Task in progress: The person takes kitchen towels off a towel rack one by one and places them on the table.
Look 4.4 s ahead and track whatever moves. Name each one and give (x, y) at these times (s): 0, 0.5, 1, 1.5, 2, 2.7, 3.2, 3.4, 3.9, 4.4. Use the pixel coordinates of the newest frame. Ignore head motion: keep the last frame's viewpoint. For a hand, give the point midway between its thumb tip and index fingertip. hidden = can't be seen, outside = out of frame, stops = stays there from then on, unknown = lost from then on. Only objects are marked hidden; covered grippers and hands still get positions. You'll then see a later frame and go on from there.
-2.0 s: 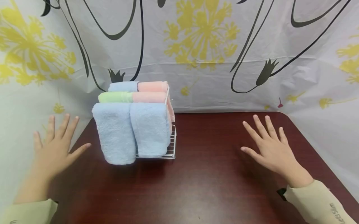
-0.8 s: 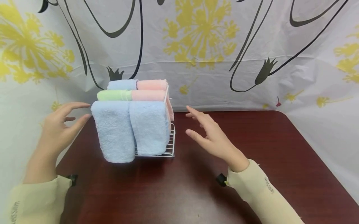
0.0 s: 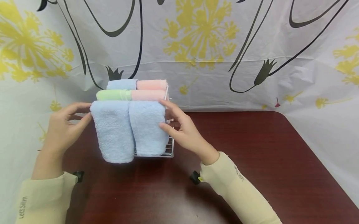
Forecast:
small light blue towel: (149, 127) (148, 127) (152, 127) (153, 121) (151, 114) (162, 93) (170, 86) (181, 78) (215, 88) (200, 116)
right hand: (163, 113) (153, 111) (154, 110) (157, 106) (159, 99) (180, 83) (195, 77) (211, 72) (235, 75) (211, 98)

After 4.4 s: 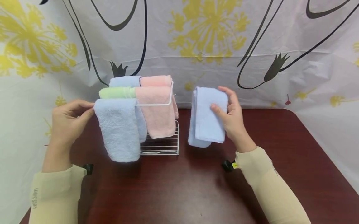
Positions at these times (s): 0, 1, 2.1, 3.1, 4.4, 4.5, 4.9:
small light blue towel: (208, 116) (196, 127) (200, 130) stops
right hand: (218, 96) (202, 110) (209, 113) (171, 123) (121, 111) (122, 112) (126, 112)

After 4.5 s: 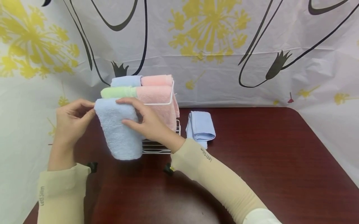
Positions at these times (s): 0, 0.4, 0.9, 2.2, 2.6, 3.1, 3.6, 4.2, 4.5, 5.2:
large light blue towel: (119, 128) (123, 128) (132, 127) (150, 112) (151, 103) (162, 89) (192, 77) (207, 93) (218, 103) (237, 121)
right hand: (123, 111) (127, 111) (140, 110) (167, 93) (171, 86) (188, 75) (222, 67) (236, 78) (242, 85) (254, 108)

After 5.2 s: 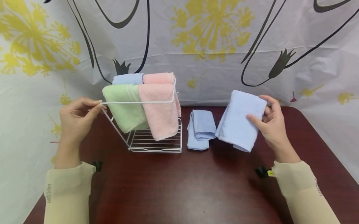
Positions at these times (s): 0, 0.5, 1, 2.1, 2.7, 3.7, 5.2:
large light blue towel: (241, 120) (240, 132) (232, 132) (230, 132) (221, 145) stops
right hand: (257, 107) (246, 114) (235, 117) (235, 119) (239, 110) (177, 82) (154, 89)

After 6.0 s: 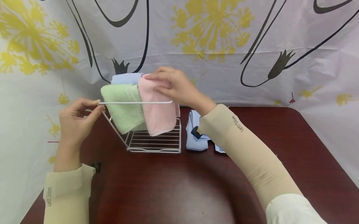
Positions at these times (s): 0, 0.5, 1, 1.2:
pink towel: (158, 105) (156, 98) (159, 84) (161, 81)
right hand: (153, 83) (153, 73) (163, 58) (167, 56)

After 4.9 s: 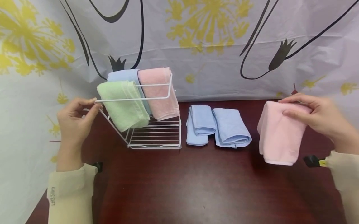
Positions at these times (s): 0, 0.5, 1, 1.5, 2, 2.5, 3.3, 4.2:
pink towel: (282, 131) (272, 135) (263, 133) (260, 129) (256, 129) (258, 126) stops
right hand: (286, 107) (270, 113) (259, 111) (253, 109) (252, 109) (256, 104) (225, 91) (151, 78)

